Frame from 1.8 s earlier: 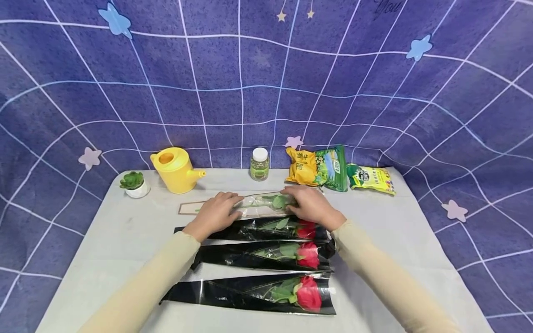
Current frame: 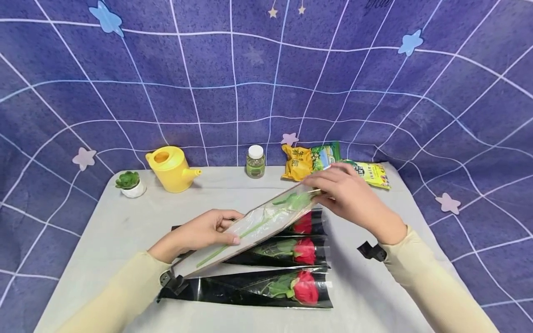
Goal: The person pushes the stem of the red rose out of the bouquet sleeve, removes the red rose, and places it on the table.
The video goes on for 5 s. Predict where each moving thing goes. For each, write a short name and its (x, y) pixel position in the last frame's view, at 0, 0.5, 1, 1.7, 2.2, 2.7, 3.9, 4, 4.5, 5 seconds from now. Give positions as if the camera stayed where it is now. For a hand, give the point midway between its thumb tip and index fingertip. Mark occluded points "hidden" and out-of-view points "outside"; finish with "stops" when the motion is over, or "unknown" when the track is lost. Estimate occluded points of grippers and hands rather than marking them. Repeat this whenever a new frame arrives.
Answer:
translucent white bouquet sleeve with gold edge: (255, 227) (279, 185) (286, 190) (284, 200) (290, 198) (288, 202) (279, 212) (276, 216) (254, 230) (245, 237)
red rose with long pale green stem: (283, 205) (293, 164) (299, 167) (315, 172) (324, 167) (327, 165) (321, 166) (317, 165) (300, 197) (292, 207)
left hand: (238, 231) (250, 217) (260, 231) (255, 231) (248, 237) (254, 236) (257, 226) (259, 227) (233, 240) (221, 246)
right hand: (302, 191) (302, 169) (288, 176) (281, 196) (302, 177) (293, 188) (282, 197) (279, 201) (318, 195) (313, 195)

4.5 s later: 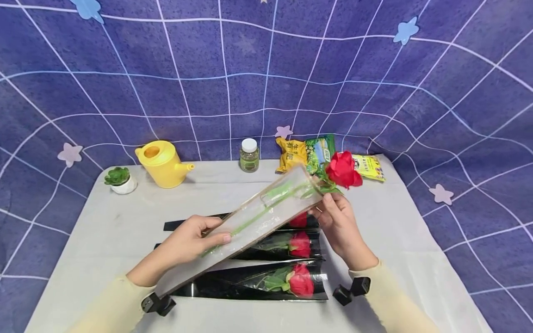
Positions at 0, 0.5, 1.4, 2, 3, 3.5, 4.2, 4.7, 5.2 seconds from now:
translucent white bouquet sleeve with gold edge: (247, 227) (235, 233) (226, 234) (218, 231) (224, 230) (226, 228) (230, 225) (232, 214) (239, 183)
red rose with long pale green stem: (294, 192) (285, 202) (314, 191) (397, 177) (387, 223) stops
left hand: (226, 237) (214, 243) (203, 248) (201, 245) (202, 246) (204, 246) (211, 245) (214, 232) (168, 197)
right hand: (312, 190) (307, 189) (343, 178) (427, 165) (381, 200) (382, 203) (356, 182) (300, 199) (304, 174)

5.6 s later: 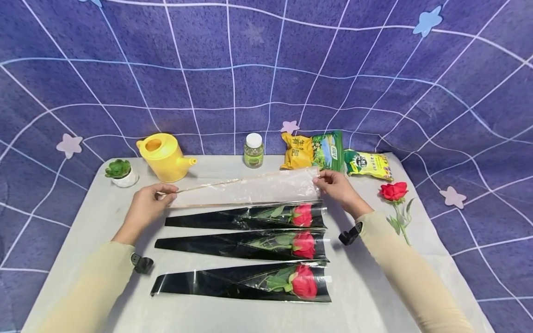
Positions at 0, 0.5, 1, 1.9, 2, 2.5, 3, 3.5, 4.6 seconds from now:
translucent white bouquet sleeve with gold edge: (248, 191) (247, 195) (235, 200) stops
black bouquet sleeve with clear front: (248, 218) (248, 218) (248, 218) (247, 221) (246, 219) (241, 214) (235, 222) (233, 238) (265, 229)
red rose with leafy green stem: (278, 216) (278, 216) (278, 216) (275, 216) (275, 215) (275, 209) (271, 198) (273, 197) (290, 177)
left hand: (170, 192) (168, 192) (216, 209) (224, 219) (224, 218) (221, 214) (221, 213) (227, 227) (245, 222)
right hand: (309, 180) (312, 178) (286, 201) (282, 217) (282, 216) (284, 210) (287, 191) (283, 186) (276, 190)

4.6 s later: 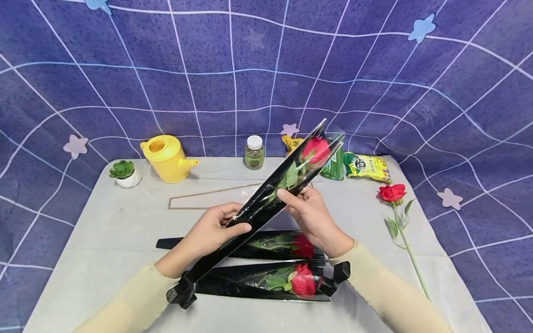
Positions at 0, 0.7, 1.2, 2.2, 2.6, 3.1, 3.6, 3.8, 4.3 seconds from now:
black bouquet sleeve with clear front: (262, 208) (271, 199) (271, 199) (280, 190) (277, 191) (277, 194) (268, 200) (271, 198) (274, 199)
red rose with leafy green stem: (290, 178) (302, 168) (299, 168) (326, 149) (318, 149) (317, 156) (310, 158) (319, 157) (335, 156)
left hand: (245, 221) (248, 236) (250, 237) (241, 234) (248, 224) (247, 229) (244, 228) stops
right hand: (275, 189) (282, 187) (270, 200) (295, 172) (290, 178) (293, 173) (272, 197) (279, 188) (286, 181)

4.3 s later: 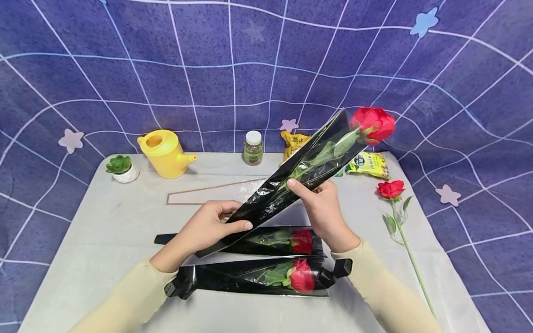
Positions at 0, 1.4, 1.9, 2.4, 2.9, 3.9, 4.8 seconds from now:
black bouquet sleeve with clear front: (274, 195) (267, 202) (266, 204) (267, 207) (266, 207) (250, 206) (242, 211)
red rose with leafy green stem: (336, 153) (309, 159) (317, 159) (325, 155) (316, 159) (300, 179) (318, 179)
left hand: (244, 221) (252, 220) (248, 221) (244, 219) (252, 219) (230, 222) (223, 218)
right hand: (285, 177) (278, 186) (282, 181) (296, 168) (284, 179) (311, 171) (333, 165)

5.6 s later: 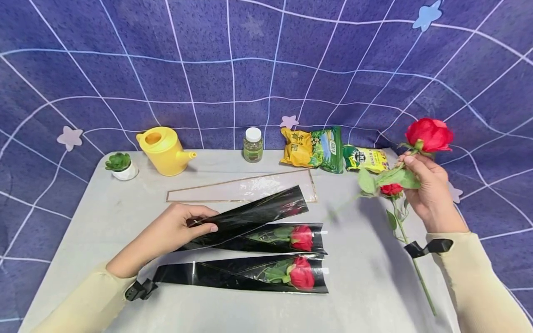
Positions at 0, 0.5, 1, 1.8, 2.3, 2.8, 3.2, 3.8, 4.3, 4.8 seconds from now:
black bouquet sleeve with clear front: (237, 220) (236, 220) (236, 222) (237, 223) (241, 223) (245, 211) (245, 200) (246, 203) stops
red rose with leafy green stem: (390, 176) (392, 209) (394, 219) (389, 223) (387, 217) stops
left hand: (213, 224) (212, 225) (213, 226) (214, 227) (219, 227) (207, 217) (170, 201) (169, 200) (171, 202) (192, 211)
right hand: (399, 159) (386, 187) (380, 198) (377, 203) (333, 191) (304, 189) (308, 187) (303, 194) (302, 193) (299, 192)

